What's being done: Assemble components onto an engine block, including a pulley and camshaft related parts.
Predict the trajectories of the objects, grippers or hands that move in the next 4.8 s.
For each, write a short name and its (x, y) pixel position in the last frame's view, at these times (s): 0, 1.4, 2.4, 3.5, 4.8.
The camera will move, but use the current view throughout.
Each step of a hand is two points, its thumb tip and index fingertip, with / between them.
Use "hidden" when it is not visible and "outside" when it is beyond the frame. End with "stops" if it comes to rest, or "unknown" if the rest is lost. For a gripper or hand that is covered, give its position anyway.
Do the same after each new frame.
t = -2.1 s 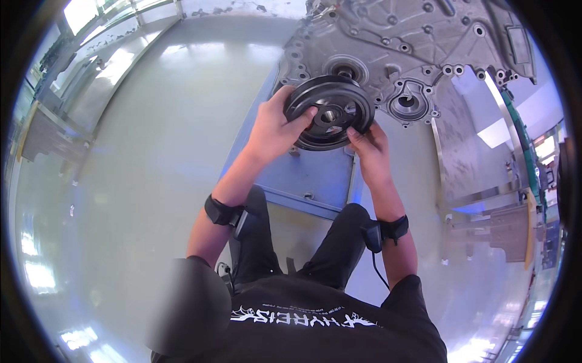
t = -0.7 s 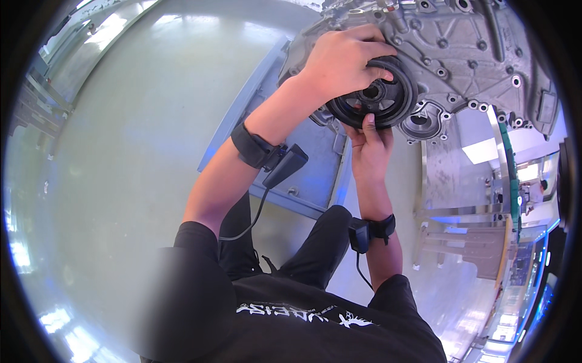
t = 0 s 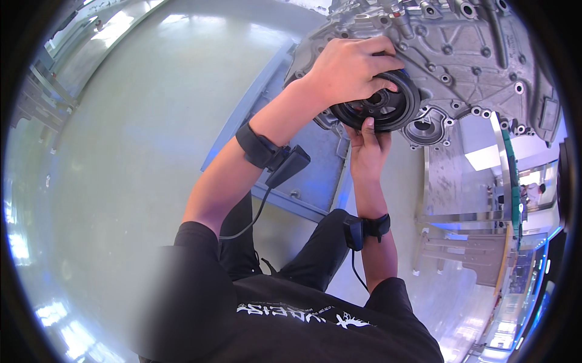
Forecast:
left hand: (392, 84)/(398, 63) (388, 87)/(399, 68) (383, 89)/(403, 78) (383, 83)/(407, 71) (386, 76)/(410, 67)
right hand: (370, 114)/(377, 101) (371, 112)/(376, 99) (370, 112)/(363, 109) (369, 113)/(366, 114) (371, 108)/(364, 126)

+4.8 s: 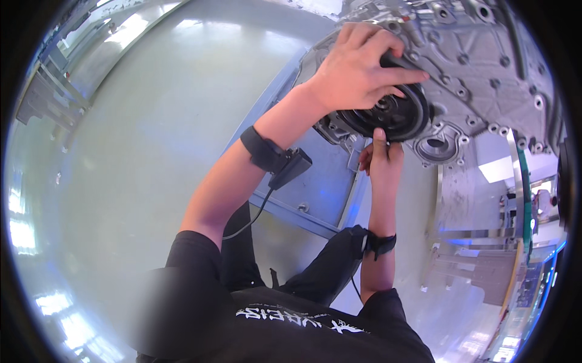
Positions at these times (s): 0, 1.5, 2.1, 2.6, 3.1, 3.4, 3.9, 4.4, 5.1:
silver pulley bolt with washer: (304, 208) (300, 207) (331, 158) (351, 108) (354, 105) (359, 104) (360, 105) (357, 106) (346, 102)
left hand: (395, 90)/(420, 80) (240, 236)/(241, 224) (338, 169)/(340, 149) (366, 122)/(361, 107) (362, 109)/(354, 95) (360, 106)/(369, 92) (358, 123)/(366, 108) (367, 121)/(356, 108) (355, 113)/(343, 115)
right hand: (380, 123)/(372, 143) (299, 205)/(300, 201) (351, 148)/(339, 149) (378, 102)/(363, 97) (369, 122)/(356, 115) (370, 115)/(356, 112) (375, 112)/(363, 106) (362, 114)/(343, 107) (363, 215)/(359, 216)

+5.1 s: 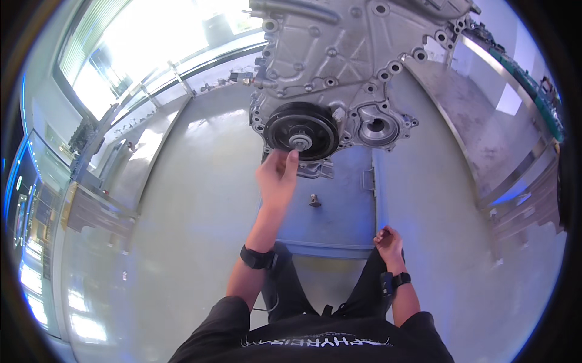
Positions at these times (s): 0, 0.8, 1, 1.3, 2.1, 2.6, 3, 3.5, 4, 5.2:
left hand: (295, 149)/(291, 155) (299, 146)/(290, 153) (299, 140)/(296, 163) (299, 145)/(290, 152) (301, 145)/(291, 151) (302, 145)/(291, 161) (296, 145)/(289, 151) (295, 147)/(291, 146) (299, 138)/(296, 158) (301, 146)/(288, 148)

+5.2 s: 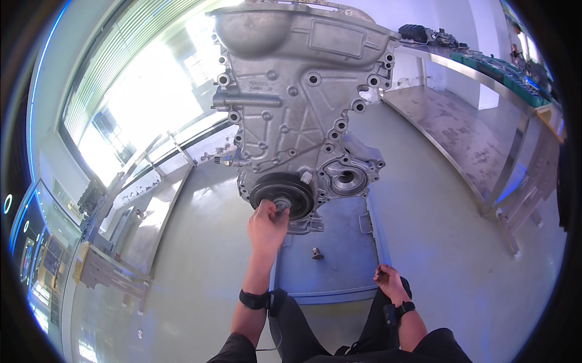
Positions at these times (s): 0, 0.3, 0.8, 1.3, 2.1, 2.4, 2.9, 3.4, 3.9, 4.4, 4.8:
silver pulley bolt with washer: (281, 205) (284, 204) (284, 235) hidden hidden hidden (292, 242) (297, 239) stops
left hand: (286, 208)/(274, 211) (289, 209)/(279, 213) (289, 220)/(294, 224) (279, 231)/(284, 230) (290, 246)/(300, 242) (287, 241)/(291, 241) (295, 236)/(298, 236) (287, 234)/(289, 233) (292, 235)/(296, 232) (292, 240)/(302, 235) (295, 233)/(295, 231)
right hand: (383, 264)/(382, 265) (387, 266)/(385, 268) (419, 319)/(417, 321) unknown

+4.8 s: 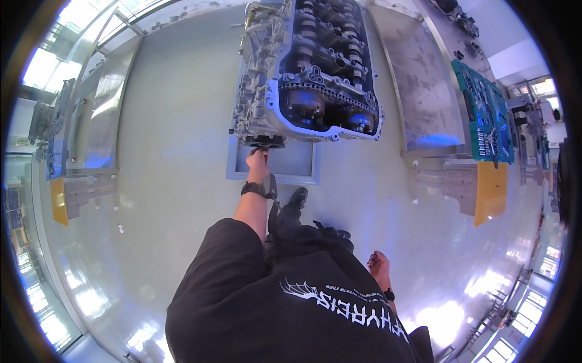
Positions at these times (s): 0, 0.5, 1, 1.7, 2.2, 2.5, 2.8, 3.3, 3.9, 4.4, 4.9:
right hand: (378, 249)/(375, 249) (375, 248)/(372, 248) (376, 245)/(374, 246) (374, 247)/(370, 246) (373, 250)/(369, 250) (373, 250)/(369, 250) (369, 250)/(366, 251) (366, 252)/(363, 253) (364, 254)/(361, 255) (364, 256)/(362, 257) (371, 254)/(368, 255)

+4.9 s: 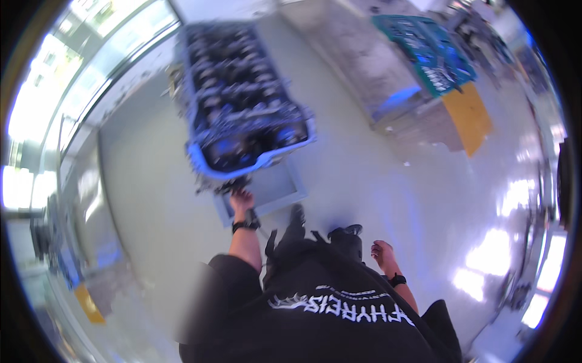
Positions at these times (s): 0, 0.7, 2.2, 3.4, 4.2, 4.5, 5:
ratchet wrench with extension bar: (447, 78) (447, 78) (447, 78) (443, 83) (440, 80) (438, 75) (434, 73)
left hand: (236, 182)/(242, 183) (289, 187)/(289, 191) (328, 50)/(328, 53) (368, 28)/(372, 27) (365, 26)/(368, 26) stops
right hand: (380, 239)/(378, 242) (395, 239)/(392, 239) (436, 104)/(434, 107) (438, 82)/(443, 78) (436, 83)/(436, 77) (432, 77)/(434, 72) (429, 72)/(428, 68)

